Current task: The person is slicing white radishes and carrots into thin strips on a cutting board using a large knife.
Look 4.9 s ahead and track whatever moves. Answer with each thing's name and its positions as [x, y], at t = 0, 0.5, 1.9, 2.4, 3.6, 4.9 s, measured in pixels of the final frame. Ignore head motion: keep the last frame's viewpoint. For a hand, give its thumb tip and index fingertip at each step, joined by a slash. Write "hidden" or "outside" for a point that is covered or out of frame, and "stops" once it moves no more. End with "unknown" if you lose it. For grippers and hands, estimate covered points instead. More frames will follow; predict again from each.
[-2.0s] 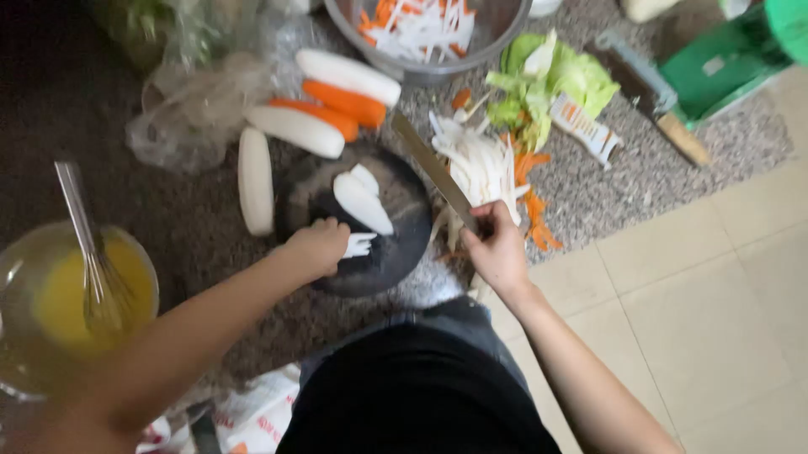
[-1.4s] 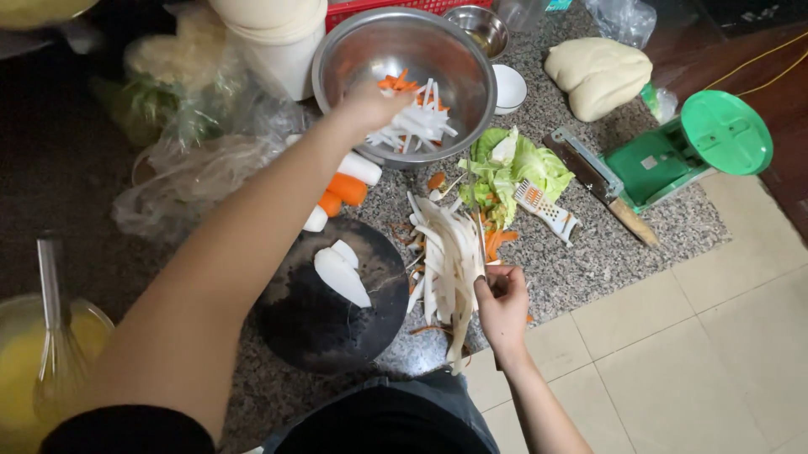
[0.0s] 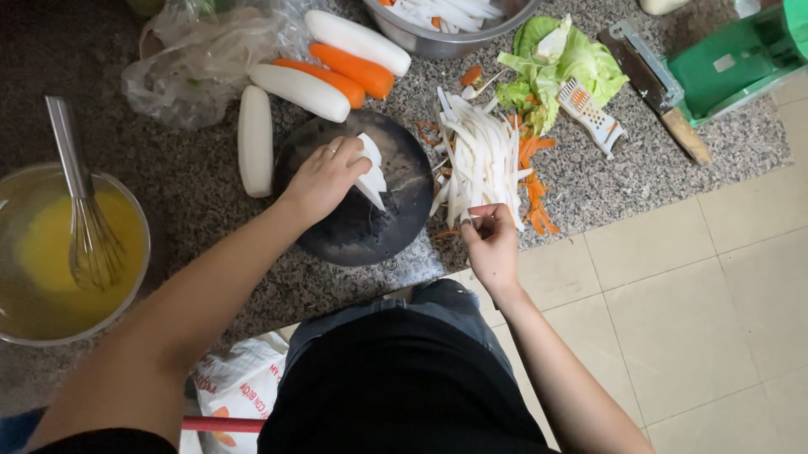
large knife with wooden handle: [460, 183] [452, 183] [360, 199] [356, 195] [369, 209] [359, 206]
long white radish slice: [370, 187] [359, 202] [350, 198] [349, 194] [337, 207] [327, 206]
left hand: [357, 180]/[362, 169] [353, 199]/[357, 187] [334, 192]/[336, 186] [329, 194]/[334, 188] [328, 199]/[326, 193] [323, 203]/[324, 204]
right hand: [465, 225]/[471, 215] [457, 229]/[463, 217] [397, 239]/[386, 212] [388, 228]/[381, 213] [398, 240]/[399, 226] [391, 241]/[394, 229]

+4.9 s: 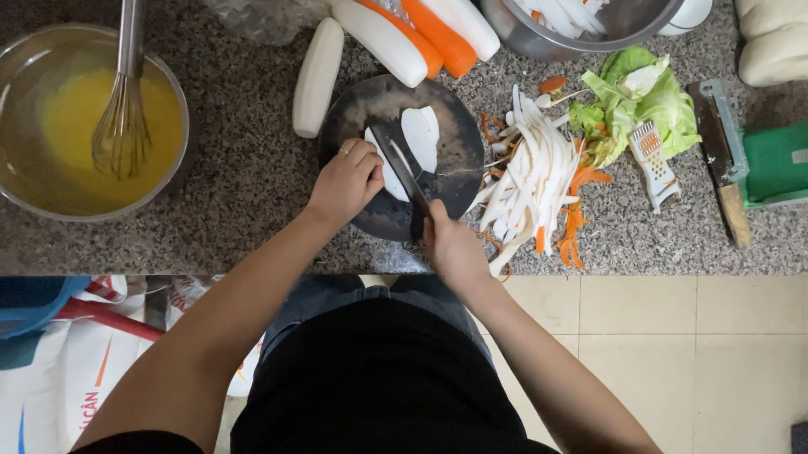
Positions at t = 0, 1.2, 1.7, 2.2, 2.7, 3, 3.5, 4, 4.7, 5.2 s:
large knife with wooden handle: [407, 179] [398, 174] [401, 176] [409, 189] [475, 181] [504, 170] [539, 142] [593, 66] [618, 104] [551, 134]
long white radish slice: [389, 174] [390, 173] [393, 175] [403, 174] [456, 139] [485, 130] [519, 110] [559, 41] hidden hidden
oval white radish slice: [418, 140] [418, 140] [418, 140] [418, 140] [418, 140] [418, 140] [418, 140] [418, 140] [418, 140] [423, 157]
left hand: [375, 166]/[376, 167] [382, 173]/[379, 175] [386, 175]/[377, 177] [384, 172]/[379, 169] [382, 148]/[372, 133] [467, 125]/[480, 70] [523, 91]/[542, 82] [571, 14]/[594, 17] [442, 98]/[454, 98] [413, 142]/[418, 139]
right hand: [428, 225]/[434, 214] [422, 227]/[426, 215] [424, 226]/[430, 210] [431, 239]/[438, 227] [483, 220]/[504, 206] [505, 213]/[528, 197] [534, 181]/[560, 163] [588, 135]/[621, 118] [603, 165]/[629, 163] [550, 198]/[572, 193]

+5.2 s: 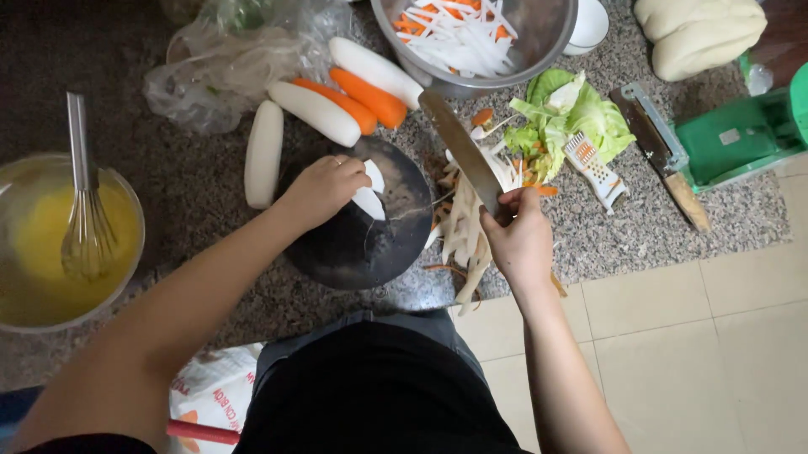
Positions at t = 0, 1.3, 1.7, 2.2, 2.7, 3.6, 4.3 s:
large knife with wooden handle: [468, 159] [380, 238] [370, 224] [368, 231] [366, 227] [365, 229] [355, 225]
oval white radish slice: [367, 201] [335, 224] [346, 221] [348, 224] stops
left hand: [356, 190]/[360, 186] [340, 245]/[330, 239] [347, 247]/[345, 237] [346, 235]/[350, 224] [349, 238]/[348, 225] [343, 240]/[340, 231] [343, 241]/[340, 232]
right hand: [483, 214]/[501, 206] [400, 277]/[397, 258] [397, 269]/[394, 248] [395, 273]/[395, 255] [394, 267]/[393, 245] [387, 265]/[389, 255] [383, 268]/[386, 253]

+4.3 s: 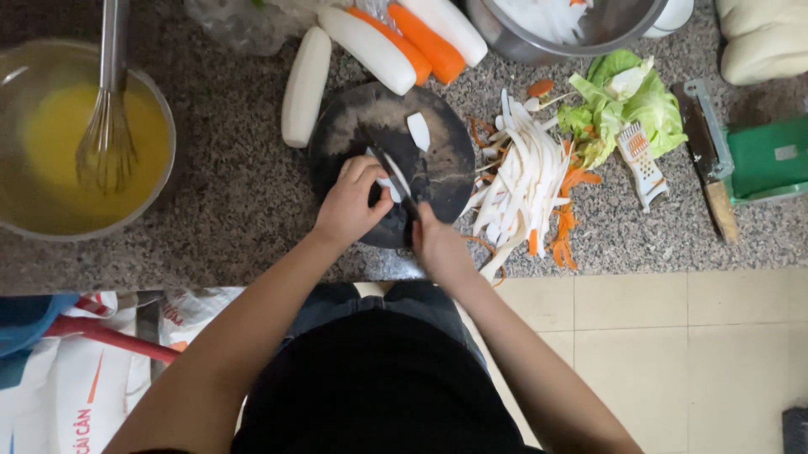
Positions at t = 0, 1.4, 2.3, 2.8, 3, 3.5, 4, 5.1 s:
large knife with wooden handle: [395, 178] [453, 168] [634, 23] [607, 18] [604, 21] outside [651, 19] [447, 175]
oval white radish slice: [391, 178] [440, 143] outside outside [589, 4] outside hidden hidden
small white radish slice: [418, 131] [418, 131] [418, 131] [418, 131] [418, 131] [418, 131] [418, 131] [413, 151]
left hand: [384, 192]/[384, 182] [387, 180]/[388, 173] outside [564, 11]/outside [559, 3]/outside [542, 14]/outside [492, 52]/[499, 47] [422, 171]/[413, 156]
right hand: [416, 228]/[421, 214] [466, 216]/[467, 192] [618, 57]/[648, 30] [598, 51]/[619, 33] [595, 55]/[614, 39] [631, 50]/[654, 40] [627, 84]/[654, 74] [468, 227]/[465, 208]

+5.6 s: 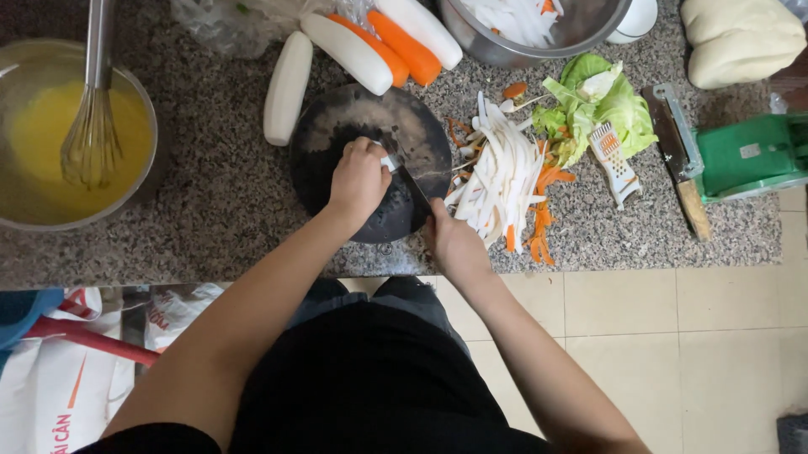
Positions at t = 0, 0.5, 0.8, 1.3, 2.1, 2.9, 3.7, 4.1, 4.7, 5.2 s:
large knife with wooden handle: [410, 184] [402, 167] [399, 174] [408, 161] [482, 172] [473, 172] [440, 165] [434, 172] [407, 165] [419, 172]
small white radish slice: [385, 159] [380, 156] [380, 163] [380, 165] [444, 130] outside hidden hidden hidden hidden
whole peeled white radish: [287, 88] [287, 88] [287, 88] [287, 88] [287, 88] [287, 88] [284, 104] [268, 119] [367, 189] [371, 190]
left hand: [387, 174]/[382, 160] [387, 175]/[376, 161] [387, 173]/[373, 167] [380, 174]/[376, 161] [423, 134]/[425, 120] outside [304, 97]/[268, 82] [295, 116]/[257, 98] [390, 182]/[359, 146] [395, 190]/[361, 148]
right hand: [432, 223]/[433, 208] [428, 209]/[430, 198] [425, 215]/[426, 204] [432, 206]/[436, 199] [510, 228]/[518, 184] [502, 224]/[510, 180] [464, 215]/[469, 177] [461, 227]/[465, 189] [425, 228]/[422, 202] [433, 225]/[432, 202]

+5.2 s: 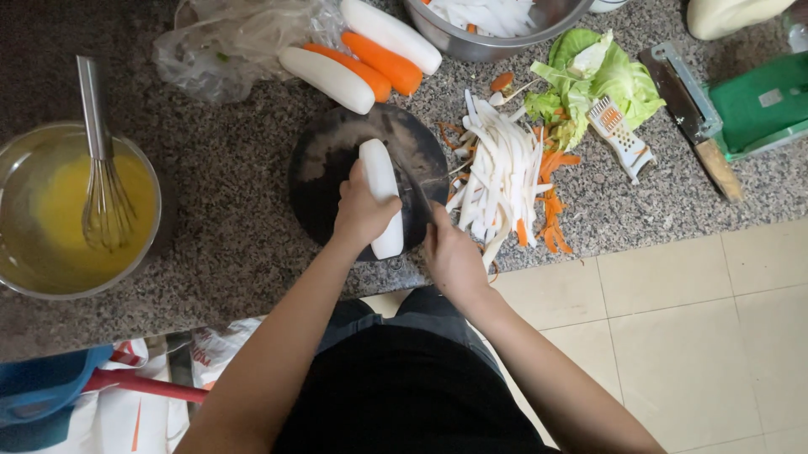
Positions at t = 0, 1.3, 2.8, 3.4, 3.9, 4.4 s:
left hand: [394, 200]/[357, 164] [384, 197]/[362, 155] [391, 200]/[353, 168] [376, 191]/[365, 145] [369, 186]/[360, 139] [365, 187]/[359, 136]

